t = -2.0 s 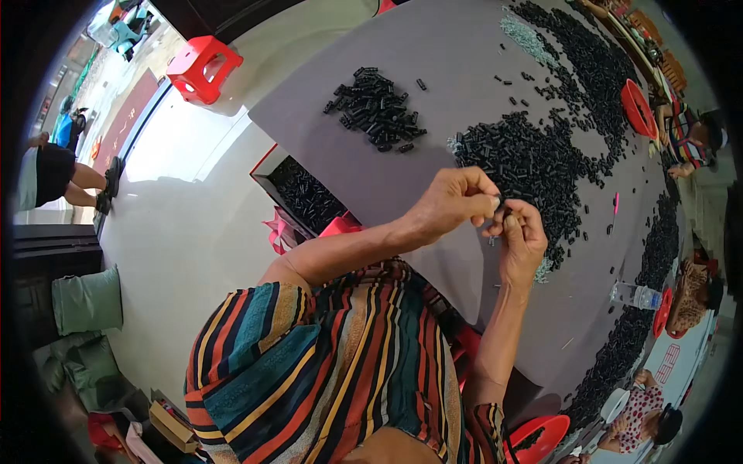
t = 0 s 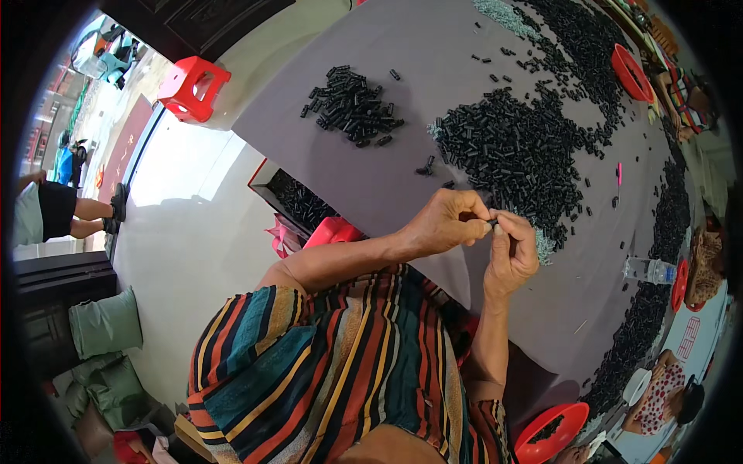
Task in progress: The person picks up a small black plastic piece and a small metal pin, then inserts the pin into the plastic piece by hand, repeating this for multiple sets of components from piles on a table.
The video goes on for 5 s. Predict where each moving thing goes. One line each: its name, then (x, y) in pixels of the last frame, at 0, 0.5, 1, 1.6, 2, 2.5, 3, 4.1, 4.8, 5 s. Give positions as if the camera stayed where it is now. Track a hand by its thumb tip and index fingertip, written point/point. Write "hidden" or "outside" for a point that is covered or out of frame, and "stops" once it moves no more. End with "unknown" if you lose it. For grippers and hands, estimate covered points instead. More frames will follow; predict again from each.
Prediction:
small black plastic piece: (492, 222) (489, 225) (477, 236) (414, 120) hidden hidden hidden hidden hidden hidden
small black plastic piece: hidden hidden hidden hidden (491, 205) (489, 215) (494, 233) (497, 241) (491, 256) (496, 260)
left hand: (485, 224)/(483, 223) (479, 225)/(477, 226) (467, 234)/(465, 231) (413, 124)/(409, 121) (443, 147)/(443, 145) (479, 204)/(477, 205) (491, 213)/(484, 228) (488, 242)/(479, 241) (486, 254)/(476, 251) (494, 257)/(480, 257)
right hand: (497, 223)/(500, 214) (468, 227)/(492, 226) (458, 229)/(478, 242) (526, 225)/(527, 221) (497, 224)/(495, 213) (491, 221)/(495, 209) (502, 236)/(505, 224) (501, 241)/(505, 234) (491, 253)/(496, 247) (497, 255)/(502, 250)

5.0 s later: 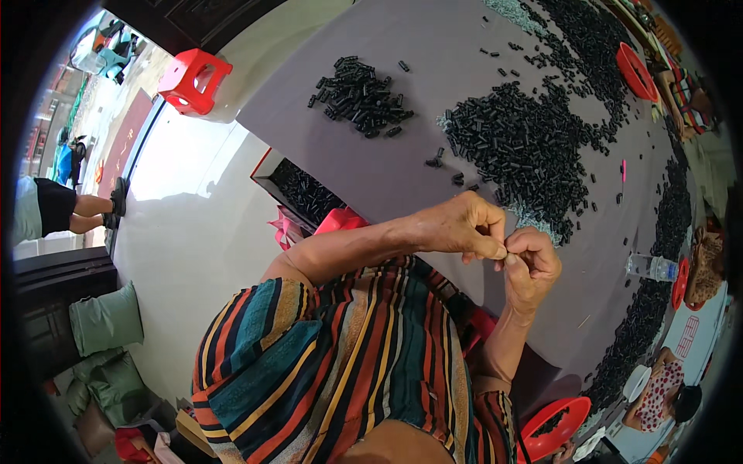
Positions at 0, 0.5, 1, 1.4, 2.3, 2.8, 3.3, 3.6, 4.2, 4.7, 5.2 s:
small black plastic piece: (506, 254) (505, 273) (463, 335) (459, 323) (463, 279) (460, 273) hidden hidden hidden hidden hidden
left hand: (504, 251)/(490, 250) (497, 264)/(481, 267) (457, 331)/(437, 324) (451, 319)/(434, 317) (457, 272)/(453, 274) (458, 264)/(454, 266) (394, 122)/(389, 116) (372, 110)/(369, 102) (453, 152)/(458, 149) (475, 151)/(480, 146) (501, 192)/(502, 191)
right hand: (507, 249)/(512, 244) (490, 267)/(502, 262) (449, 327)/(463, 325) (449, 320)/(461, 311) (451, 266)/(466, 278) (448, 260)/(463, 268) (497, 227)/(502, 223) (492, 218)/(496, 217) (493, 220)/(495, 213) (502, 220)/(504, 206) (515, 216)/(517, 212)

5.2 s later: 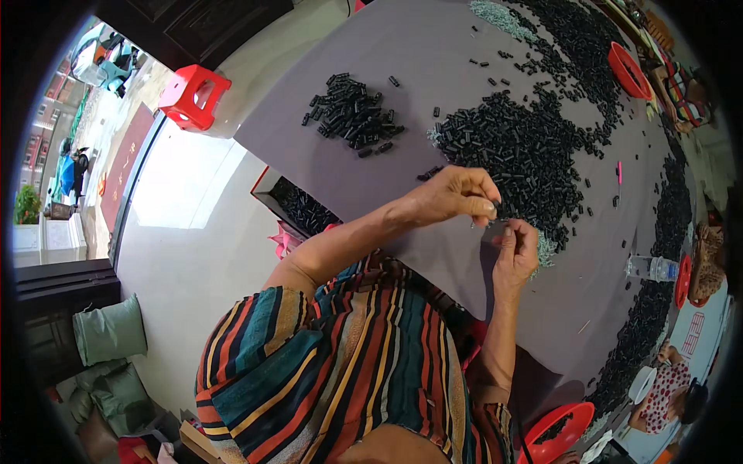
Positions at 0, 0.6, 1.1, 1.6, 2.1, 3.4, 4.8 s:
small black plastic piece: (496, 205) (494, 228) (497, 232) (491, 230) (495, 233) (499, 249) (496, 218)
left hand: (492, 202)/(493, 201) (493, 219)/(496, 228) (492, 230)/(493, 234) (487, 228)/(487, 230) (486, 249)/(487, 248) (486, 259)/(490, 252) (486, 220)/(485, 219)
right hand: (509, 225)/(510, 221) (511, 217)/(511, 212) (504, 223)/(505, 219) (495, 231)/(496, 223) (502, 230)/(499, 222) (505, 203)/(507, 199) (490, 232)/(507, 215)

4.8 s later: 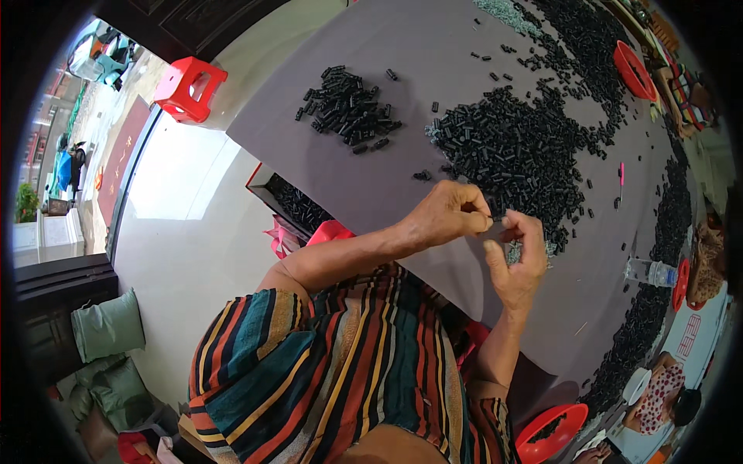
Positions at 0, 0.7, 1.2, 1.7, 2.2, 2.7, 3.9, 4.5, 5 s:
small black plastic piece: (496, 219) (493, 240) (481, 238) hidden hidden hidden hidden hidden hidden
left hand: (485, 221)/(484, 220) (489, 227)/(486, 237) (476, 235)/(469, 236) (454, 171)/(446, 169) (387, 109)/(378, 104) (462, 194)/(462, 189) (496, 212)/(501, 207) (489, 224)/(489, 218) (494, 220)/(496, 212)
right hand: (488, 234)/(507, 217) (474, 228)/(496, 243) (463, 227)/(481, 242) (500, 222)/(502, 221) (498, 224)/(500, 219) (497, 227)/(499, 222) (495, 229)/(496, 220) (514, 230)/(515, 226) (506, 230)/(509, 225)

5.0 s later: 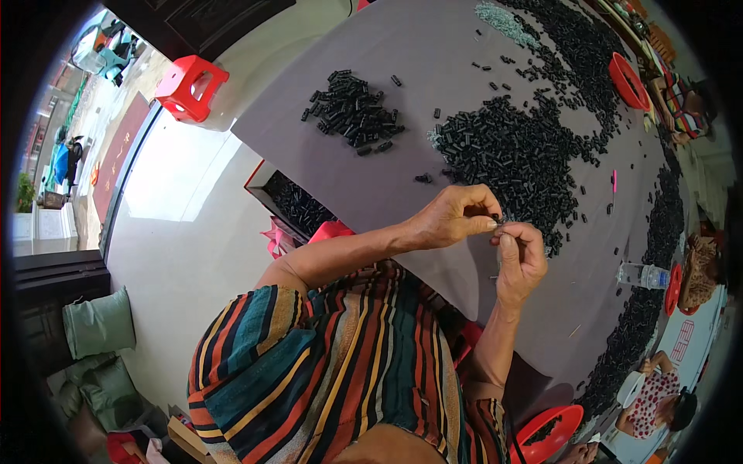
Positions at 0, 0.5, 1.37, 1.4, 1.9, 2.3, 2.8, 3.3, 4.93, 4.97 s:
small black plastic piece: (500, 220) (501, 233) (458, 137) (459, 137) (478, 168) (497, 216) (501, 230) (503, 234) stops
black plastic sleeve: hidden hidden hidden hidden (467, 202) (512, 218) (516, 230) (511, 234) stops
left hand: (493, 222)/(494, 214) (495, 235)/(495, 230) (454, 142)/(457, 141) (454, 141)/(456, 141) (475, 170)/(474, 169) (491, 212)/(489, 213) (495, 232)/(494, 229) (496, 236)/(496, 234) stops
right hand: (504, 232)/(506, 227) (511, 232)/(514, 226) (502, 220)/(501, 213) (500, 219)/(499, 212) (480, 199)/(482, 189) (519, 215)/(519, 205) (518, 232)/(523, 220) (512, 234)/(519, 225) stops

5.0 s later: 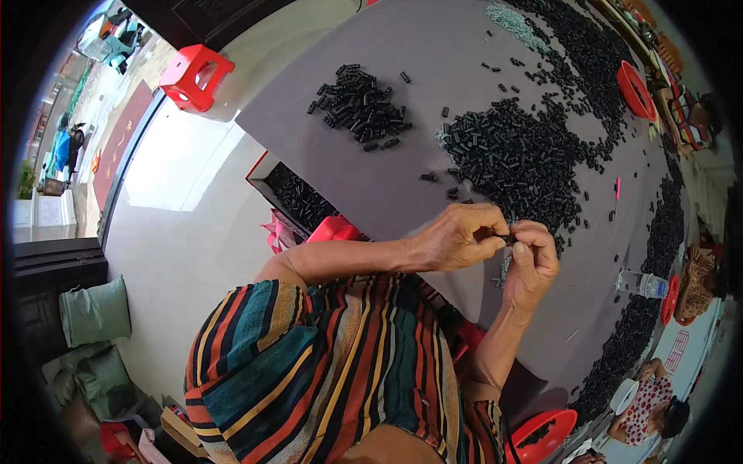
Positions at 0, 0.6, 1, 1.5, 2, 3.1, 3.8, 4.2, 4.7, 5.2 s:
small black plastic piece: (507, 240) (505, 238) (502, 239) (501, 231) (491, 241) hidden hidden hidden hidden hidden
black plastic sleeve: (512, 240) (510, 238) (504, 239) (505, 234) (492, 245) hidden hidden hidden hidden hidden
small black plastic piece: hidden hidden hidden hidden hidden hidden hidden hidden (500, 201) (508, 217)
left hand: (497, 241)/(500, 233) (495, 241)/(499, 232) (494, 245)/(493, 239) (492, 231)/(489, 229) (483, 237)/(482, 237) (395, 111)/(389, 106) (466, 167)/(473, 164) (468, 167)/(488, 153) (497, 200)/(493, 196) (502, 222)/(501, 211)
right hand: (514, 238)/(521, 231) (511, 237)/(518, 233) (507, 241)/(511, 235) (483, 235)/(506, 223) (472, 227)/(493, 245) (510, 231)/(512, 229) (509, 228)/(513, 223) (511, 224)/(512, 213) (523, 222)/(527, 222) (527, 225)/(528, 224)

